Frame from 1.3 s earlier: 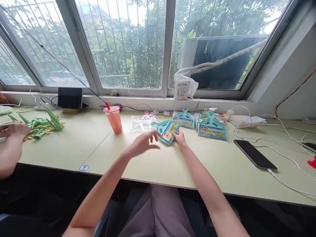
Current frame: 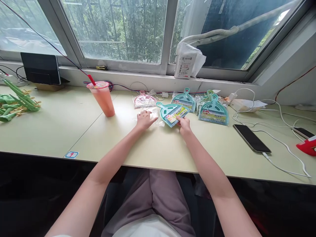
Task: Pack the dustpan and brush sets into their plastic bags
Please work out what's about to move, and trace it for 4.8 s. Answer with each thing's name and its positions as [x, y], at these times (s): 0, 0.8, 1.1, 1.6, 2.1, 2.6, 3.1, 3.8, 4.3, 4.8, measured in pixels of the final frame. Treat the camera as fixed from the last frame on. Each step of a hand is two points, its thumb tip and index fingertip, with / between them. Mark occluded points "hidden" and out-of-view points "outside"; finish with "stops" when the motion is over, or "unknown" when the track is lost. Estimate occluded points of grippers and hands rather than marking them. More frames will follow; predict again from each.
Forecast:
teal dustpan and brush set: [172, 114] [160, 118] [165, 116] [163, 115] [161, 114] [167, 108] [166, 109] [165, 106] [165, 106] [170, 110]
clear plastic bag: [151, 117] [140, 104] [140, 102] [150, 99] [156, 99] [165, 102] [166, 103] [163, 102] [163, 101] [168, 106]
left hand: [155, 116]/[151, 114] [135, 109]/[136, 109] [138, 109]/[140, 109] [150, 109]/[148, 103] [149, 105]/[151, 102] [159, 114]/[165, 115] [158, 111]/[160, 108] [164, 114]/[162, 110] [163, 116]/[156, 105] [168, 121]/[161, 108]
right hand: [176, 117]/[178, 115] [166, 119]/[167, 116] [169, 119]/[171, 116] [166, 118]/[168, 116] [165, 117]/[168, 115] [170, 115]/[173, 114] [168, 114]/[172, 114] [169, 114]/[171, 113] [171, 113]/[171, 113] [181, 111]/[178, 113]

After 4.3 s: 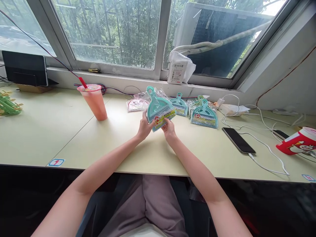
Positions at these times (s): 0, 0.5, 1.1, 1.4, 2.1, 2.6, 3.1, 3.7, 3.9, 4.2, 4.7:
teal dustpan and brush set: [159, 110] [164, 114] [160, 112] [165, 113] [166, 112] [153, 114] [152, 118] [156, 118] [159, 117] [161, 111] [173, 105]
clear plastic bag: [157, 105] [162, 110] [158, 108] [162, 110] [165, 112] [153, 116] [152, 118] [156, 118] [159, 117] [161, 112] [173, 105]
left hand: [157, 120]/[150, 108] [162, 125]/[155, 112] [157, 119]/[150, 110] [164, 125]/[164, 120] [161, 119]/[162, 119] [145, 118]/[145, 115] [143, 116]/[146, 116] [152, 124]/[152, 122] [149, 117]/[153, 120] [153, 119]/[152, 117] [162, 109]/[161, 109]
right hand: [165, 117]/[165, 116] [175, 115]/[172, 117] [166, 116]/[168, 115] [170, 116]/[172, 115] [170, 116]/[173, 115] [164, 116]/[164, 118] [165, 119]/[165, 120] [166, 118]/[170, 114] [166, 119]/[168, 116] [169, 117]/[171, 114] [180, 112]/[182, 108]

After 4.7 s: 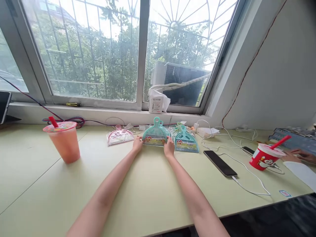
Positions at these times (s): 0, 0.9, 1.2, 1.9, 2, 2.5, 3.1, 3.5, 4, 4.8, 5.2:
left hand: [146, 139]/[146, 139] [152, 135]/[148, 131] [155, 139]/[150, 132] [150, 138]/[150, 133] [150, 138]/[150, 133] [157, 139]/[159, 139] [153, 139]/[154, 139] [157, 143]/[161, 140] stops
right hand: [165, 141]/[165, 136] [161, 145]/[155, 142] [160, 145]/[156, 140] [170, 144]/[167, 142] [170, 145]/[168, 142] [167, 145]/[165, 139] [168, 144]/[166, 140] [167, 143]/[164, 139] [163, 144]/[159, 143] [184, 151]/[179, 145] [188, 149]/[185, 142]

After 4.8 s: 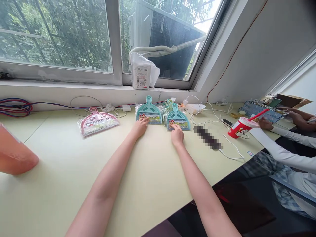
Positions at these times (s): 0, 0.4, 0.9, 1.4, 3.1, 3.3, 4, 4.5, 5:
pink dustpan and brush set: [98, 122] [98, 122] [98, 122] [98, 122] [121, 139] [121, 139] [117, 130] [115, 129] [117, 132]
clear plastic bag: [98, 123] [98, 123] [98, 123] [98, 123] [120, 145] [120, 145] [117, 137] [115, 135] [116, 133]
left hand: [145, 125]/[151, 121] [146, 125]/[151, 121] [145, 125]/[151, 120] [146, 123]/[152, 117] [104, 144]/[109, 142] [103, 146]/[111, 141] [103, 147]/[99, 130] [100, 141]/[102, 130] [101, 142]/[100, 130]
right hand: [176, 132]/[170, 126] [179, 129]/[176, 122] [175, 123]/[173, 122] [172, 124]/[169, 124] [124, 156]/[112, 159] [124, 159]/[110, 164] [134, 139]/[135, 138] [132, 141]/[138, 137] [132, 142]/[134, 136]

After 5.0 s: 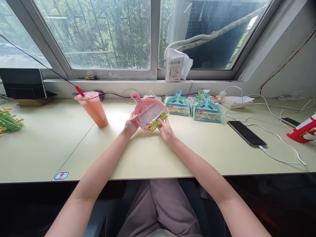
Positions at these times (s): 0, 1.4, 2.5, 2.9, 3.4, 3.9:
pink dustpan and brush set: [150, 113] [162, 118] [147, 117] [150, 118] [156, 127] [158, 127]
clear plastic bag: [150, 107] [124, 112] [129, 113] stops
colorful paper label card: [156, 122] [171, 121] [174, 125] [176, 127] [180, 131] [180, 131]
left hand: [140, 115]/[139, 108] [123, 113]/[126, 113] [137, 110]/[141, 116] [142, 111]/[143, 119] [154, 116]/[152, 125] [155, 117]/[153, 125]
right hand: [159, 119]/[161, 115] [173, 117]/[175, 116] [174, 119]/[177, 114] [168, 116]/[166, 109] [156, 119]/[158, 120] [158, 118]/[161, 120]

